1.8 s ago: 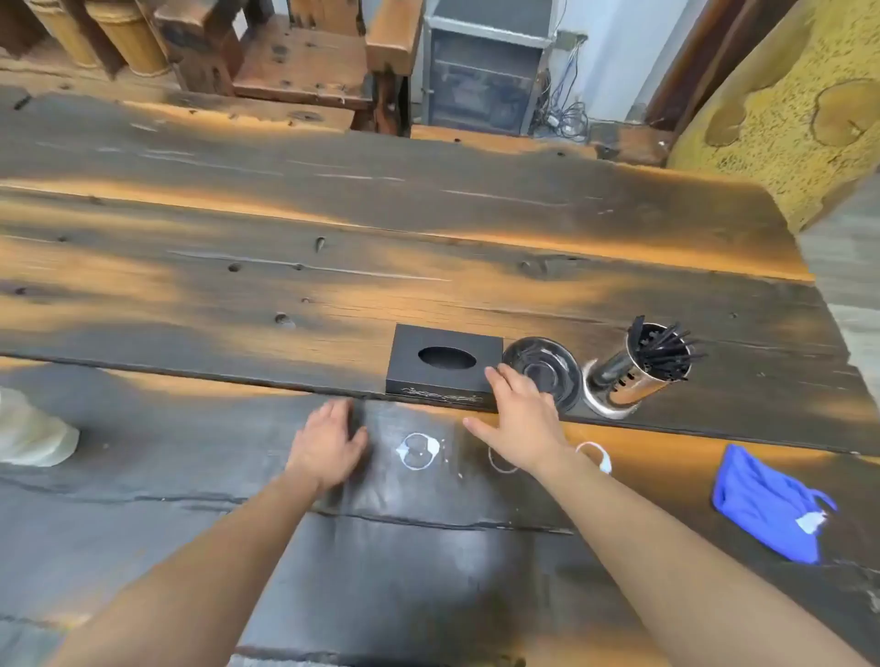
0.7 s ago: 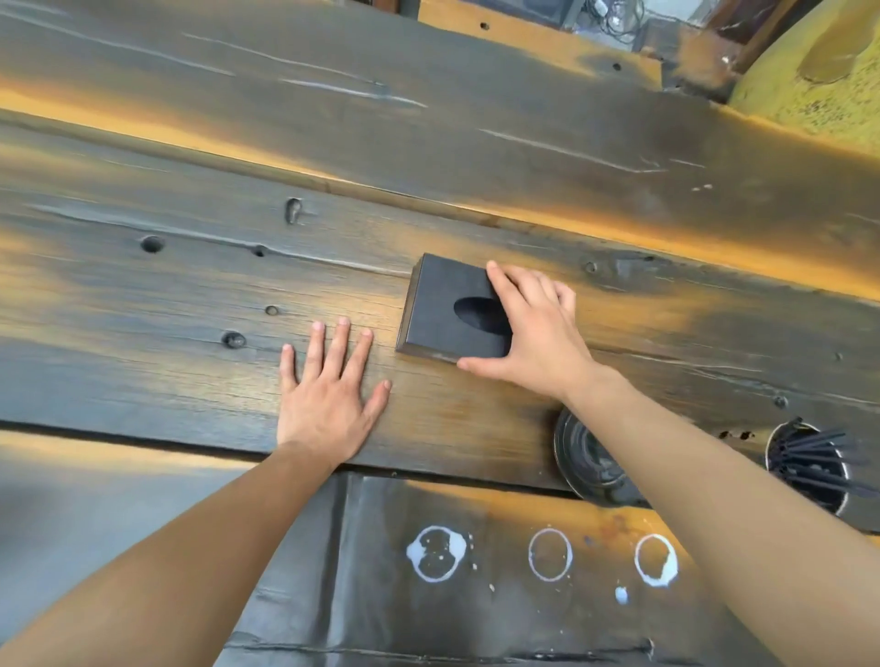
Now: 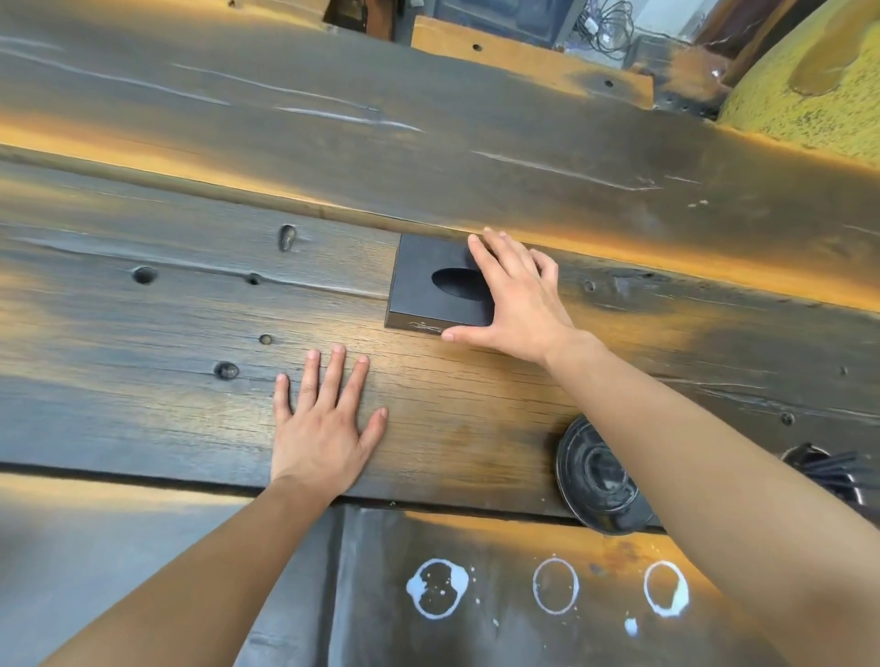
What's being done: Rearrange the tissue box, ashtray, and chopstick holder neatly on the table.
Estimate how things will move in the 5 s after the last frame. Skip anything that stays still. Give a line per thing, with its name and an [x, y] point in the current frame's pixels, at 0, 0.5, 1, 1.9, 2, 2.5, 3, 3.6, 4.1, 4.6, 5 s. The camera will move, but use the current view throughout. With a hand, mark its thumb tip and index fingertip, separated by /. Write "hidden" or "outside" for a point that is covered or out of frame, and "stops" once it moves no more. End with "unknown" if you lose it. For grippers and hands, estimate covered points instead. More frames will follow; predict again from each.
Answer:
round black ashtray dish: [605, 474] [608, 471] [602, 467] [585, 326] stops
steel holder with black chopsticks: [817, 474] [817, 474] [817, 474] [817, 474] [817, 474] [817, 474] [781, 499] [779, 452] [740, 325] [727, 316] [717, 320]
left hand: [379, 405]/[356, 356] [491, 440]/[478, 389] [520, 437]/[510, 387] stops
right hand: [442, 332]/[476, 237] [616, 486]/[651, 472] [634, 519]/[652, 495] [616, 369]/[633, 347] [614, 363]/[631, 343] [617, 393]/[643, 391] [675, 492]/[717, 519] [699, 453]/[738, 467] [678, 346]/[717, 350] [668, 339]/[735, 340] [729, 469]/[777, 468]

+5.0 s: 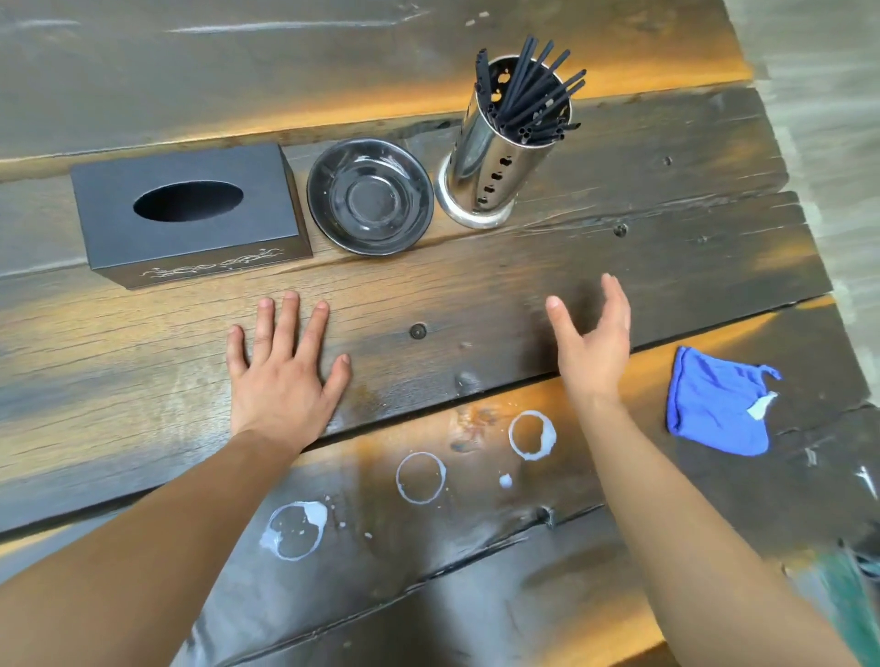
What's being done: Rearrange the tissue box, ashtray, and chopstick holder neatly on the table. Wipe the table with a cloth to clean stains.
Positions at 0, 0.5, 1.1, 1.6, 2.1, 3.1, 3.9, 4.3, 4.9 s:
blue cleaning cloth: [719, 402] [720, 400] [666, 397] [521, 433] [256, 421] [275, 570] [436, 654] [430, 381] [373, 479]
left hand: [338, 354]/[312, 303] [339, 354]/[311, 304] [338, 354]/[309, 306] [242, 425]/[231, 384] [164, 575]/[110, 537] [162, 574]/[103, 538] [289, 552]/[234, 512] stops
right hand: [556, 301]/[606, 283] [681, 361]/[720, 364] [635, 393]/[649, 378] [515, 430]/[508, 409] [236, 475]/[229, 413] [265, 619]/[241, 575] outside/[413, 649] [421, 380]/[413, 355] [362, 514]/[344, 472]

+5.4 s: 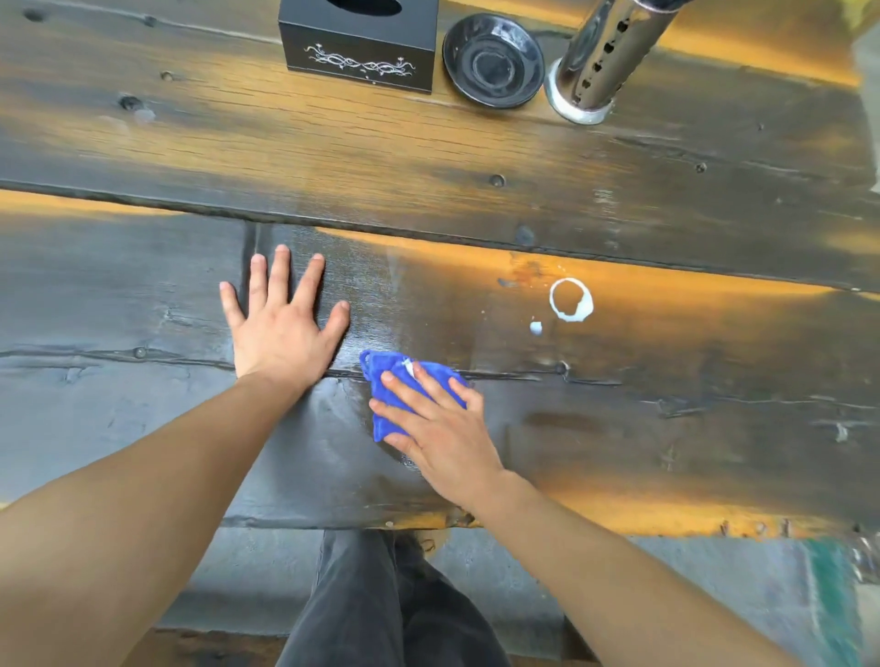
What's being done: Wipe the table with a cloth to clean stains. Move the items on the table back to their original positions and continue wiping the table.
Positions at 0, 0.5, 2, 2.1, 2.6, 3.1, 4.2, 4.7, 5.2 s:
black tissue box: [360, 30] [360, 30] [360, 30] [360, 30] [360, 30] [360, 30] [356, 10] [354, 22] [374, 116]
blue cleaning cloth: [410, 392] [616, 386] [531, 358] [559, 358] [701, 369] [714, 374] [687, 431] stops
left hand: [338, 301]/[308, 257] [382, 308]/[348, 266] [381, 309]/[346, 265] [381, 309]/[346, 265] [382, 310]/[347, 266] [382, 307]/[351, 264] [278, 179]/[245, 138] stops
right hand: [390, 435]/[378, 407] [624, 374]/[603, 376] [511, 389]/[511, 352] [537, 388]/[538, 353] [677, 381]/[681, 356] [677, 366]/[708, 344] [331, 41]/outside [335, 57]/outside [356, 161]/[375, 74]

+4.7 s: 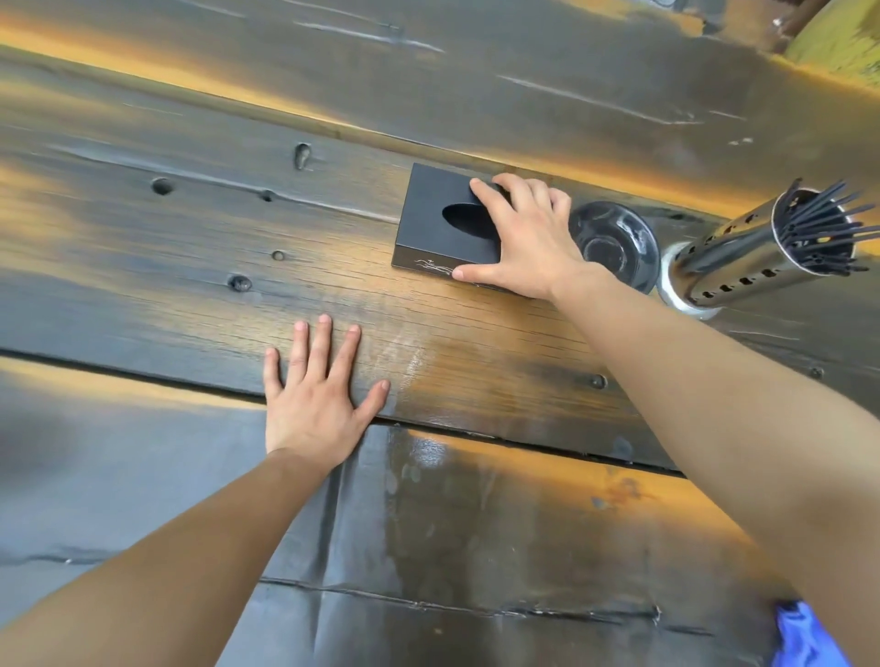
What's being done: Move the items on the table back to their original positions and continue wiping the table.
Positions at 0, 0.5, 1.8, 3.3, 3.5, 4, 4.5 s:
black tissue box: [474, 224] [488, 335] [481, 382] stops
round black ashtray dish: [612, 249] [612, 249] [612, 249] [626, 370] [620, 390] [610, 400] [616, 403]
left hand: [379, 378]/[347, 325] [378, 378]/[347, 327] [432, 490]/[385, 449] [532, 478]/[463, 449] stops
right hand: [454, 269]/[479, 183] [467, 392]/[495, 295] [575, 375]/[609, 327] [666, 405]/[672, 399] [661, 424]/[664, 413] [647, 436]/[651, 423] [710, 356]/[757, 336]

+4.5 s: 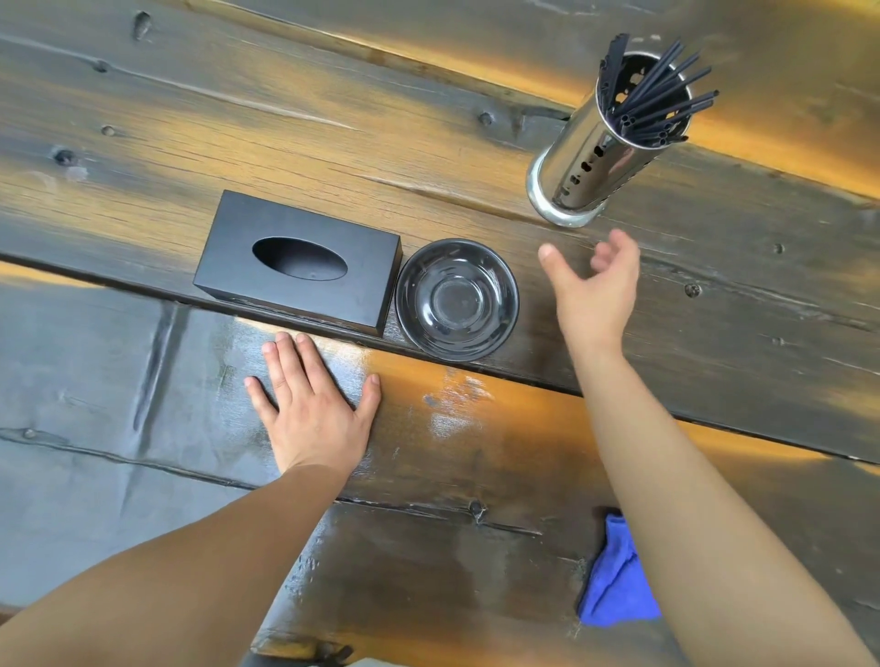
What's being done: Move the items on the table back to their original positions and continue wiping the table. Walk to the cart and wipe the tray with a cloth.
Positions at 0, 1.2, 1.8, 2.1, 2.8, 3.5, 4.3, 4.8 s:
steel holder with black chopsticks: [608, 144] [611, 274] [595, 307] [592, 304] [567, 292] [567, 292] [567, 292] hidden
blue cleaning cloth: [622, 580] [622, 580] [622, 580] [622, 580] [672, 581] outside outside outside
left hand: [365, 373]/[291, 338] [365, 374]/[292, 339] [365, 374]/[291, 341] [366, 374]/[292, 340] [367, 377]/[292, 341] [362, 452]/[336, 424] outside outside
right hand: [543, 247]/[610, 235] [563, 303]/[625, 282] [547, 345]/[609, 326] [549, 359]/[655, 325] [608, 531]/[637, 513] outside outside outside

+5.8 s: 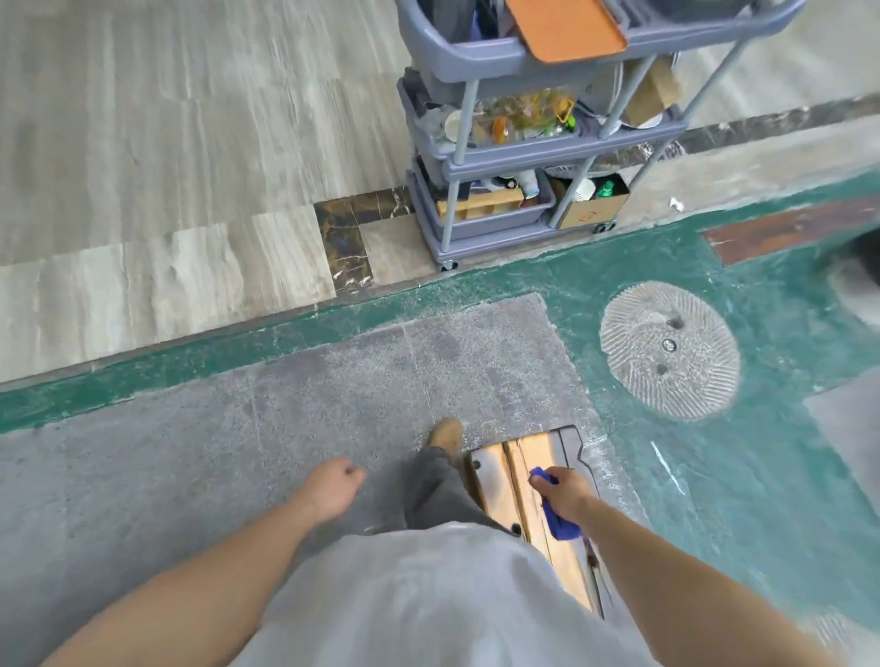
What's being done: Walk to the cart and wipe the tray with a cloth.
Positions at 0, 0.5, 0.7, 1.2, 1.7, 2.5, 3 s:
blue cleaning cloth: [554, 506] [571, 383] [549, 313] [553, 200] [629, 189] outside outside
left hand: [355, 474]/[345, 491] [405, 319]/[398, 322] [393, 293]/[386, 295] [412, 227]/[406, 233] [512, 141]/[505, 156] [513, 52]/[486, 48] [516, 46]/[485, 42]
right hand: [534, 481]/[548, 498] [553, 368]/[558, 381] [529, 302]/[537, 315] [534, 199]/[542, 209] [611, 191]/[621, 194] outside [548, 13]/[532, 14]

